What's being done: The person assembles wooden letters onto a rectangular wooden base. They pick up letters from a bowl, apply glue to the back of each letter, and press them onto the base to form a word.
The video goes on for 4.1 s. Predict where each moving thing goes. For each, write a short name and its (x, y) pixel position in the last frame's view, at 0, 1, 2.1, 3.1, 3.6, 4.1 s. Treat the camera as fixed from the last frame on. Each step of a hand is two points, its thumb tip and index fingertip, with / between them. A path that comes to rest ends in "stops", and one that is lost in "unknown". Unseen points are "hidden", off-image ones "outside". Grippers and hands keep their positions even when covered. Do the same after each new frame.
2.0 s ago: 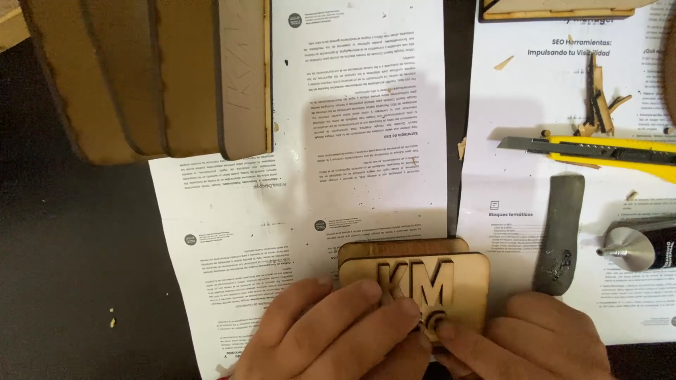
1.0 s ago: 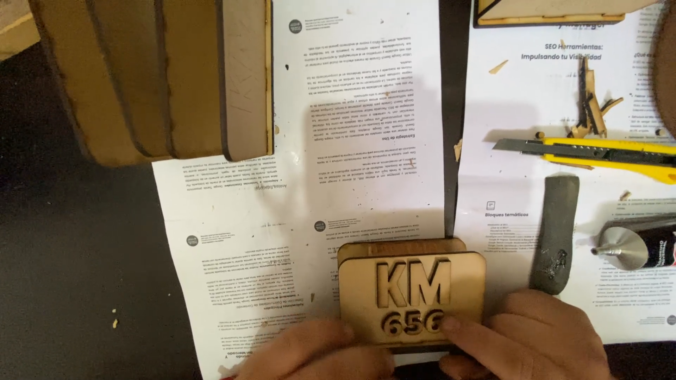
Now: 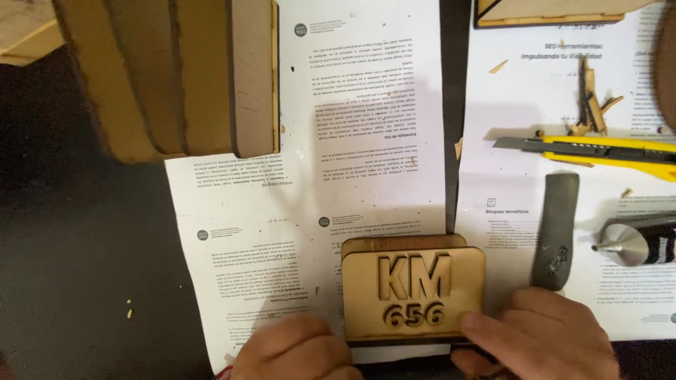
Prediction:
left hand: (365, 361)/(363, 369) (426, 376)/(419, 351) (397, 326)/(403, 338) (395, 323)/(409, 342) (378, 333)/(401, 338) (369, 337)/(388, 367)
right hand: (453, 333)/(467, 315) (446, 357)/(445, 334) (447, 348)/(448, 328) (438, 343)/(444, 318) (445, 351)/(452, 320) (446, 345)/(457, 321)

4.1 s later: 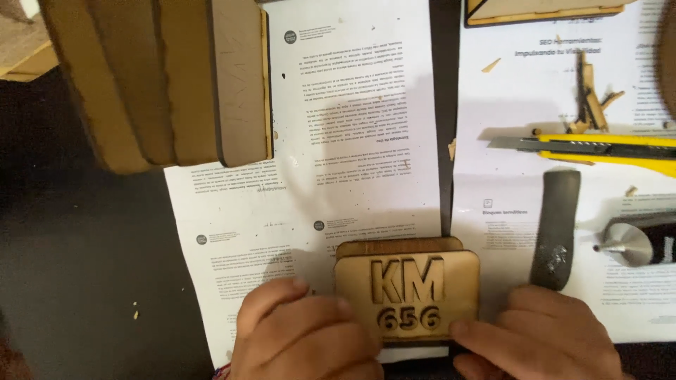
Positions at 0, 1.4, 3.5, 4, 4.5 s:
wooden KM 656 holder: (407, 292) (406, 267) stops
thin notched wooden stick: hidden (512, 309) (498, 284) stops
left hand: (363, 337)/(383, 367) (280, 376)/(311, 356) unknown
right hand: (445, 344)/(456, 320) (513, 347)/(522, 329) unknown

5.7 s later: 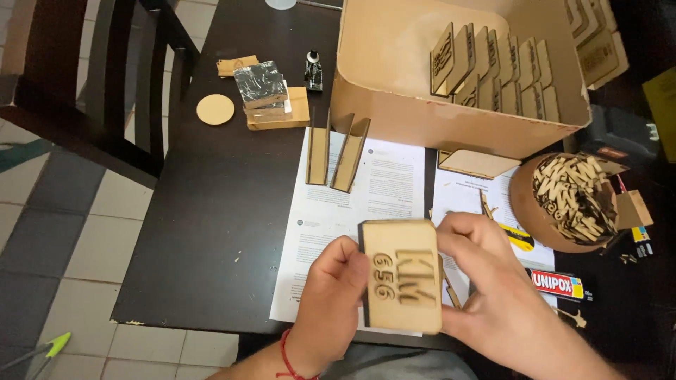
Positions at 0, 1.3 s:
second wooden KM 656 holder: (400, 277) (453, 13)
left hand: (364, 254)/(352, 278) (368, 286)/(349, 293)
right hand: (413, 309)/(418, 243) (474, 6)/(463, 24)

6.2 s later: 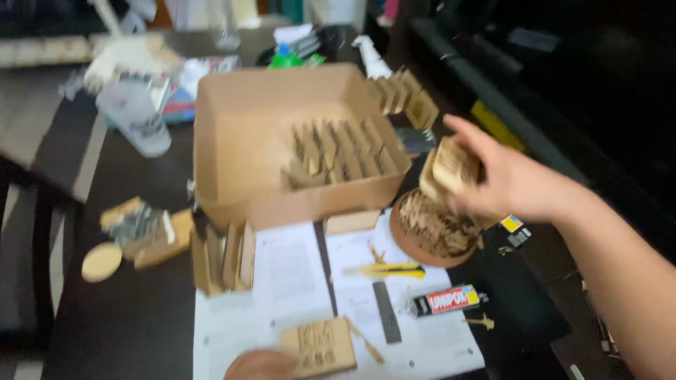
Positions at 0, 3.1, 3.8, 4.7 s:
wooden KM 656 holder: (318, 347) (318, 347) (318, 347) outside
small brown cardboard box: hidden (219, 372) outside (343, 350)
left hand: outside/(306, 366) outside/(197, 353) outside/(332, 373) outside/(311, 376)

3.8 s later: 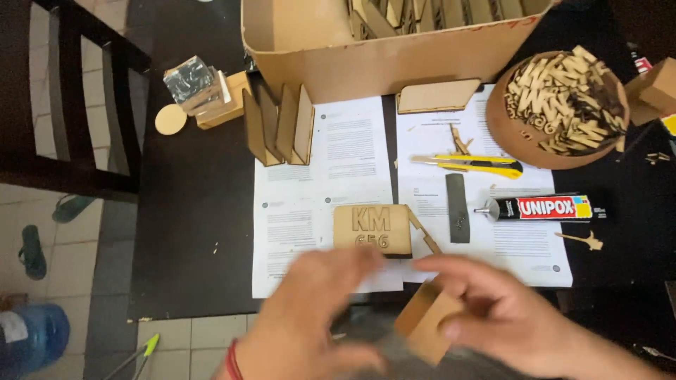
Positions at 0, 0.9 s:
wooden KM 656 holder: (372, 230) (386, 273)
small brown cardboard box: (430, 321) (400, 235)
left hand: (389, 347)/(383, 255) (358, 274)/(360, 253)
right hand: (445, 328)/(420, 269) (415, 239)/(399, 212)

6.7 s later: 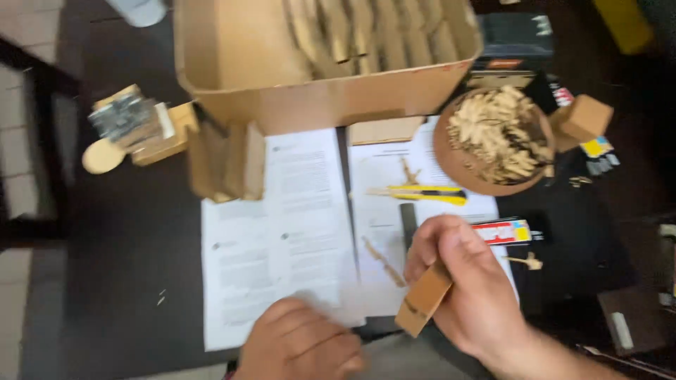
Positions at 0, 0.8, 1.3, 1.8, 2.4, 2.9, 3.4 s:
small brown cardboard box: (425, 299) (367, 247) (320, 193) stops
left hand: (345, 354)/(357, 342) (321, 362)/(296, 325) outside outside outside outside outside
right hand: (452, 233)/(428, 240) (367, 283)/(351, 236) (321, 219)/(315, 186) outside outside outside outside

